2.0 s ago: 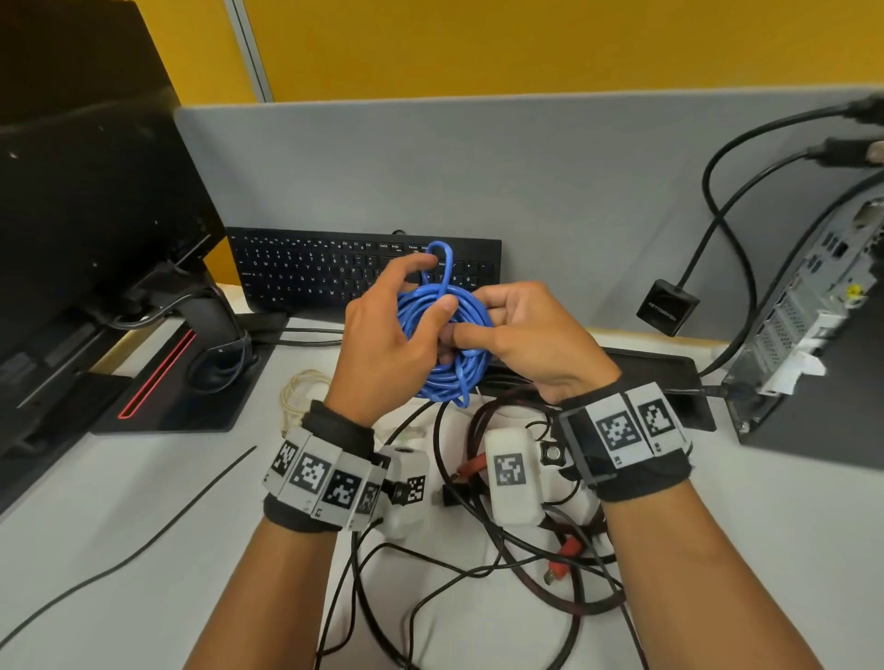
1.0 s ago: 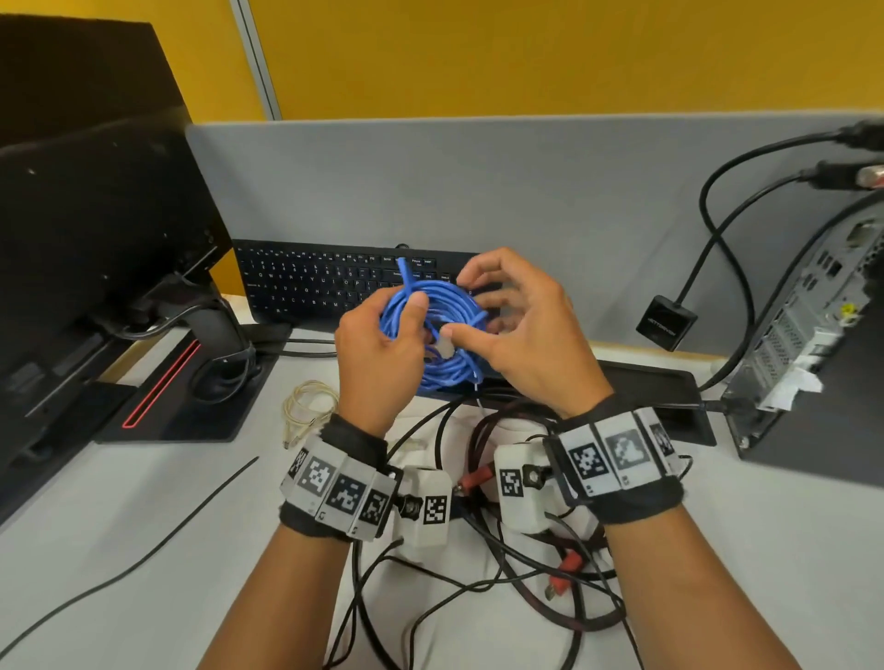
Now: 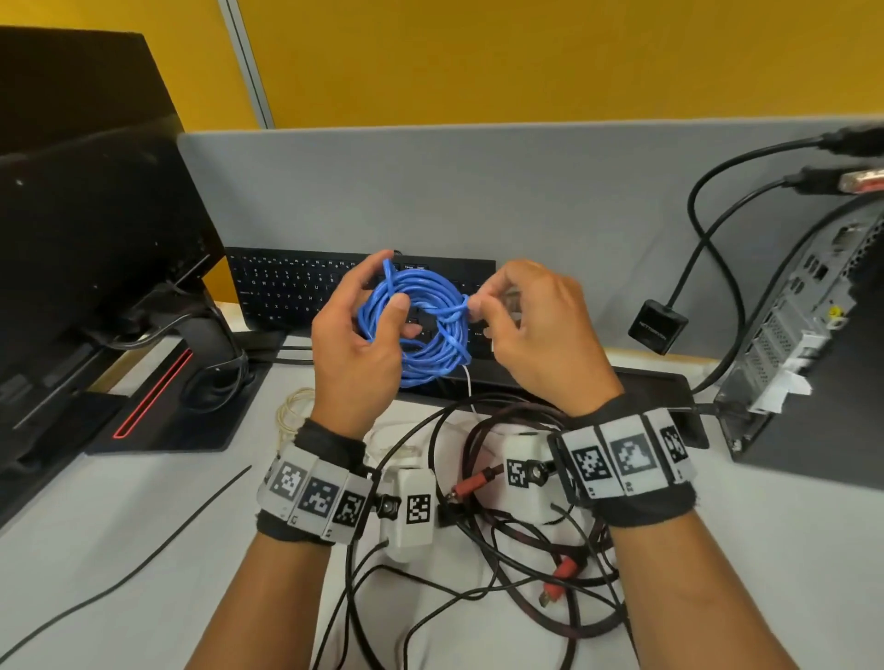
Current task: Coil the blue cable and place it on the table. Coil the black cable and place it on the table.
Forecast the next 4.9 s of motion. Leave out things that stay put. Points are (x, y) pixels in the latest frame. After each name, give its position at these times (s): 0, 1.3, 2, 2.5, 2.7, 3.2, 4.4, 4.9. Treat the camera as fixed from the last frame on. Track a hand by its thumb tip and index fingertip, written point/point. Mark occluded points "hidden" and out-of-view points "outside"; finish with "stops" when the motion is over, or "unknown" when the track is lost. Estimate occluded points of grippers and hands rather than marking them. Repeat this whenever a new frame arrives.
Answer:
blue network cable: (417, 325) (429, 327) (367, 409) (273, 511) (243, 505) stops
thick black HDMI cable: (359, 622) (359, 622) (359, 622) (359, 622) (359, 622) (437, 574) (405, 411) (478, 365)
dark braided cable with red plugs: (539, 532) (539, 532) (539, 532) (539, 532) (539, 532) (539, 532) (482, 482) (497, 506)
left hand: (400, 298)/(391, 255) (382, 265)/(426, 276) (347, 376)/(345, 397) (256, 468)/(235, 493) (246, 431)/(226, 453) (450, 456)/(431, 480) (371, 291)/(390, 296) (426, 343)/(416, 298)
right hand: (477, 296)/(483, 309) (487, 258)/(510, 233) (398, 348)/(418, 336) (408, 370)/(419, 361) (412, 374)/(424, 369) (472, 371)/(475, 371) (525, 352)/(518, 343) (564, 301)/(555, 290)

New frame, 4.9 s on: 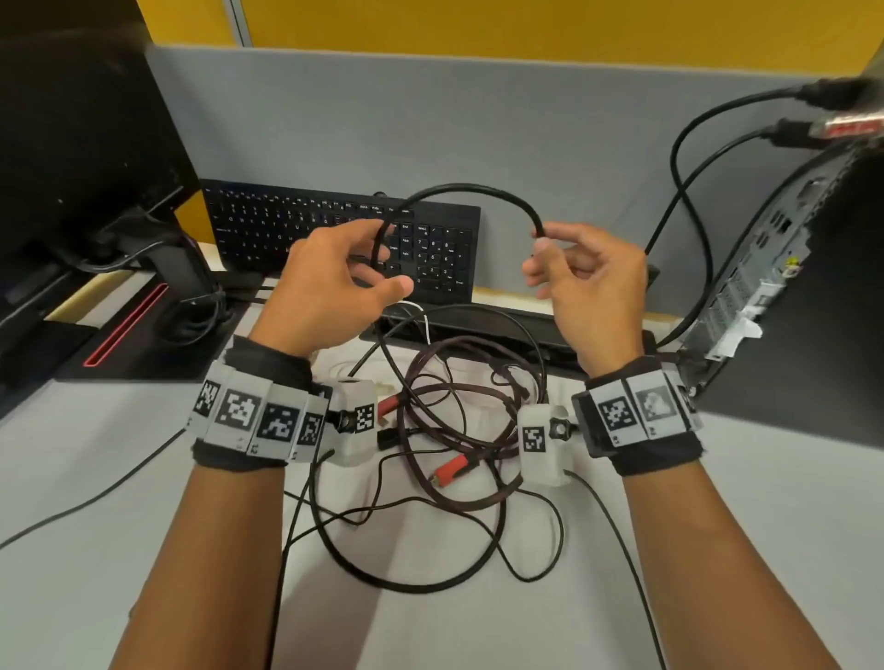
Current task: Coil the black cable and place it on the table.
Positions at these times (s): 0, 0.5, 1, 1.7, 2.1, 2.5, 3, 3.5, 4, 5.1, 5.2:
thick black HDMI cable: (459, 263) (448, 263) (472, 239) (450, 308) (458, 317) (464, 316) (441, 257) (441, 276) (464, 294) (478, 224) (479, 243)
left hand: (408, 274)/(399, 230) (391, 225)/(398, 230) (417, 233)/(442, 243) (463, 260)/(456, 312) (456, 251)/(434, 317) (453, 264)/(457, 320) (413, 206)/(417, 259) (420, 238)/(409, 286) (446, 244)/(447, 295) (466, 279)/(461, 252) (458, 288)/(460, 269)
right hand: (545, 242)/(537, 230) (499, 288)/(500, 305) (503, 270)/(500, 272) (472, 283)/(457, 242) (441, 302)/(448, 257) (481, 258)/(492, 251) (462, 306)/(467, 321) (471, 277)/(496, 281) (483, 279)/(477, 289) (518, 252)/(517, 250) (511, 277)/(517, 260)

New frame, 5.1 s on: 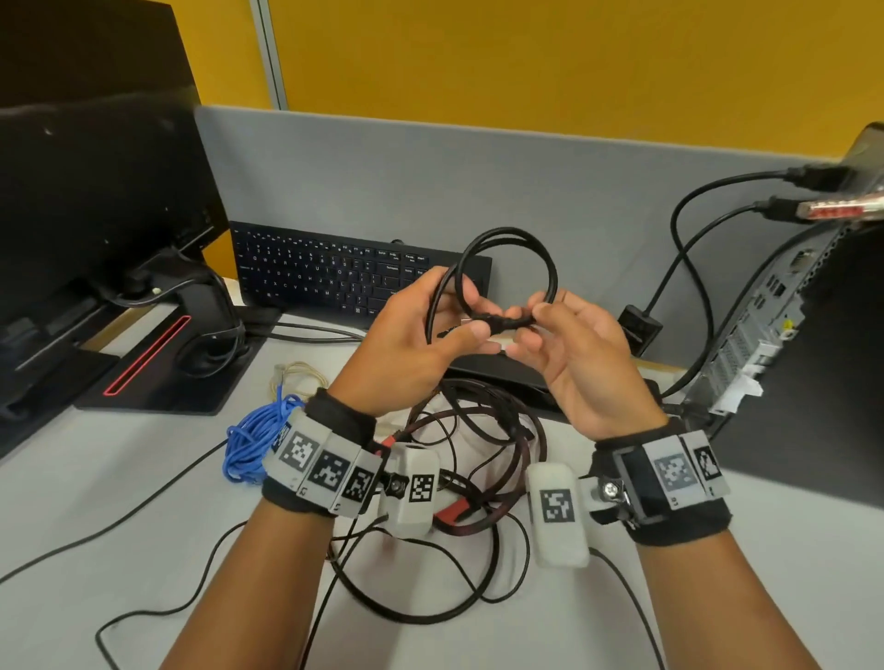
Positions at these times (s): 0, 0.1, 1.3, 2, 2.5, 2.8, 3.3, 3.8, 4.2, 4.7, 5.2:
thick black HDMI cable: (495, 283) (494, 299) (488, 339) (491, 374) (492, 358) (492, 359) (499, 372) (510, 348) (499, 362) (506, 347) (521, 336)
left hand: (480, 330)/(476, 305) (472, 337)/(475, 320) (441, 254)/(466, 322) (479, 275)/(479, 352) (471, 285)/(486, 336) (472, 287)/(487, 336) (481, 297)/(497, 343) (487, 299)/(500, 347) (486, 305)/(481, 351) (471, 311)/(483, 336) (470, 318)/(502, 320)
right hand: (529, 306)/(529, 305) (522, 329)/(528, 313) (489, 332)/(486, 316) (509, 317)/(496, 343) (512, 321)/(513, 338) (502, 327)/(493, 301) (496, 329)/(496, 301) (526, 303)/(525, 290) (490, 323)/(484, 333) (515, 298)/(512, 310) (539, 284)/(527, 282)

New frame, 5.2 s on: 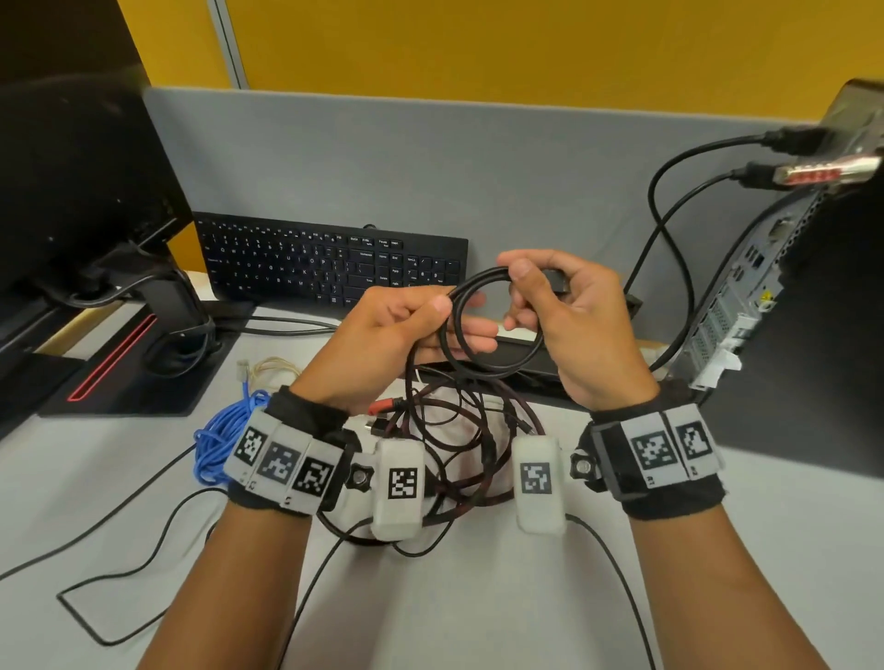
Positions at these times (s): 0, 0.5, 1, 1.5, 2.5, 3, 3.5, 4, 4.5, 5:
thick black HDMI cable: (495, 321) (464, 314) (449, 337) (471, 303) (509, 233) (523, 180) (533, 154) (559, 145) (580, 118) (575, 108)
left hand: (441, 304)/(475, 304) (427, 262)/(432, 304) (434, 285)/(425, 336) (433, 258)/(452, 312) (493, 132)/(479, 192) (535, 54)/(505, 128) (537, 19)/(509, 101) (561, 13)/(539, 84) (504, 131)/(544, 166) (472, 194)/(510, 179)
right hand: (511, 265)/(499, 263) (472, 278)/(467, 250) (475, 314)/(501, 233) (492, 273)/(478, 284) (502, 126)/(482, 166) (550, 19)/(530, 97) outside/(558, 98) (593, 45)/(609, 88) (661, 2)/(664, 80) (664, 31)/(621, 106)

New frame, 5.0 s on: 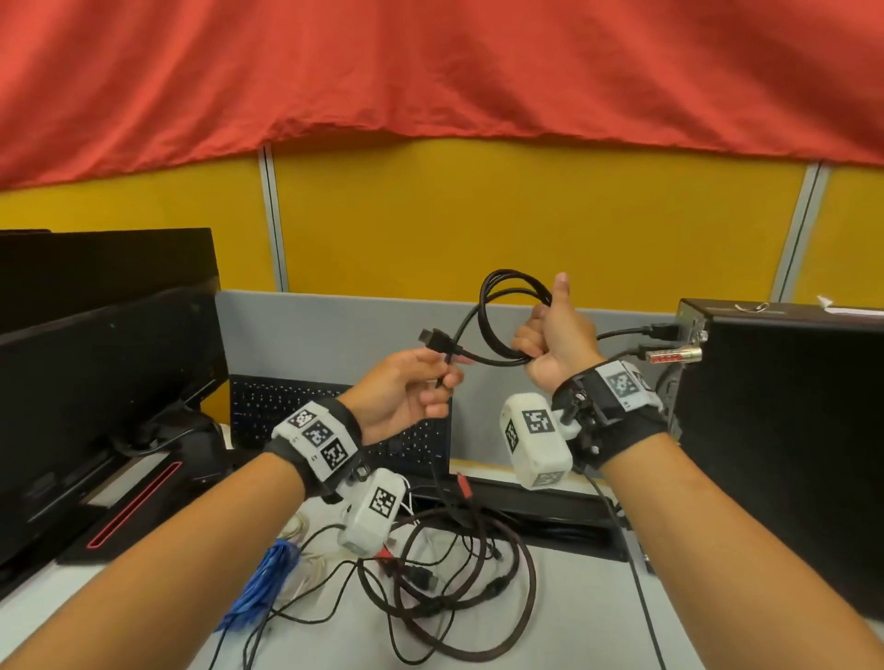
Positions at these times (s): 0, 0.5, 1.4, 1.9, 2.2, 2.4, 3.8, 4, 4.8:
thick black HDMI cable: (511, 318) (481, 338) (500, 360) (481, 389) (491, 384) (504, 368) (523, 364) (531, 359) (554, 306)
dark braided cable with red plugs: (452, 580) (452, 580) (452, 580) (452, 580) (452, 580) (452, 580) (452, 580) (452, 580) (450, 506)
left hand: (448, 369)/(472, 361) (455, 340)/(467, 358) (485, 348)/(484, 372) (473, 335)/(464, 369) (470, 324)/(477, 361) (472, 337)/(481, 371) (494, 335)/(501, 362) (492, 354)/(515, 374) (480, 474)/(480, 475)
right hand: (560, 275)/(541, 315) (528, 290)/(502, 330) (503, 296)/(513, 323) (493, 313)/(500, 362) (471, 291)/(497, 355) (520, 283)/(528, 338) (518, 297)/(534, 342) (523, 278)/(558, 331) (568, 223)/(597, 284)

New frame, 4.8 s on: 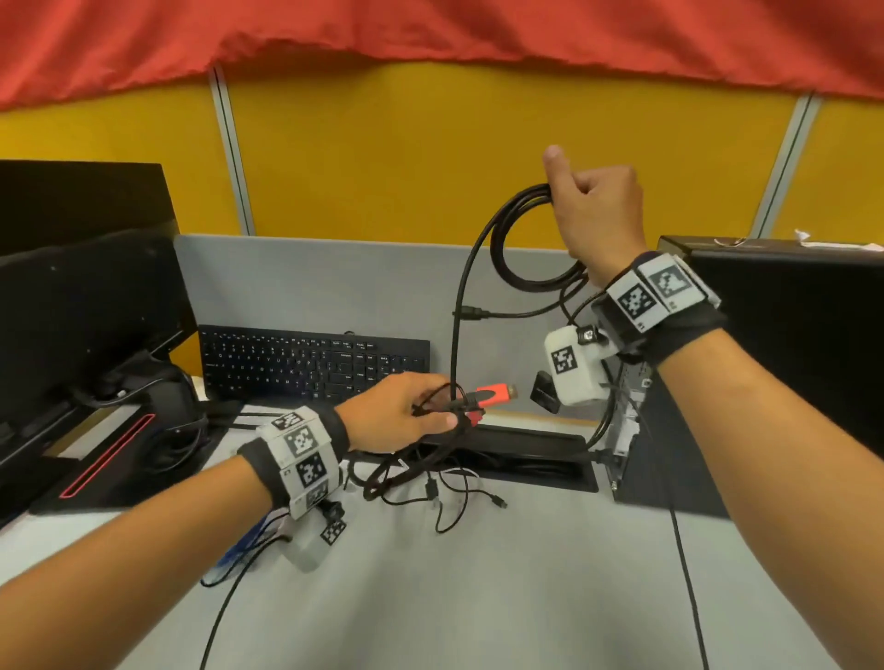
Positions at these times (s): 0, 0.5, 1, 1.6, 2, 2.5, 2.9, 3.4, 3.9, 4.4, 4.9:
thick black HDMI cable: (532, 242) (512, 206) (516, 189) (514, 226) (476, 286) (445, 266) (461, 292) (475, 262) (445, 279) (416, 302) (398, 297)
dark braided cable with red plugs: (425, 445) (457, 438) (461, 422) (474, 533) stops
left hand: (456, 414)/(456, 415) (447, 368)/(454, 369) (438, 330)/(446, 344) (405, 298)/(414, 314) (458, 273)/(447, 259) (412, 197)/(407, 248) (415, 280)/(437, 311) (381, 347)/(396, 341) (398, 273)/(424, 299) (374, 277)/(389, 308) (349, 255)/(363, 287)
right hand: (548, 150)/(577, 216) (547, 108)/(568, 172) (563, 90)/(577, 153) (558, 145)/(565, 197) (470, 204)/(498, 264) (471, 187)/(460, 240) (469, 214)/(481, 266) (517, 207)/(507, 243) (495, 236)/(479, 271) (473, 258)/(448, 302) (422, 373)/(419, 399)

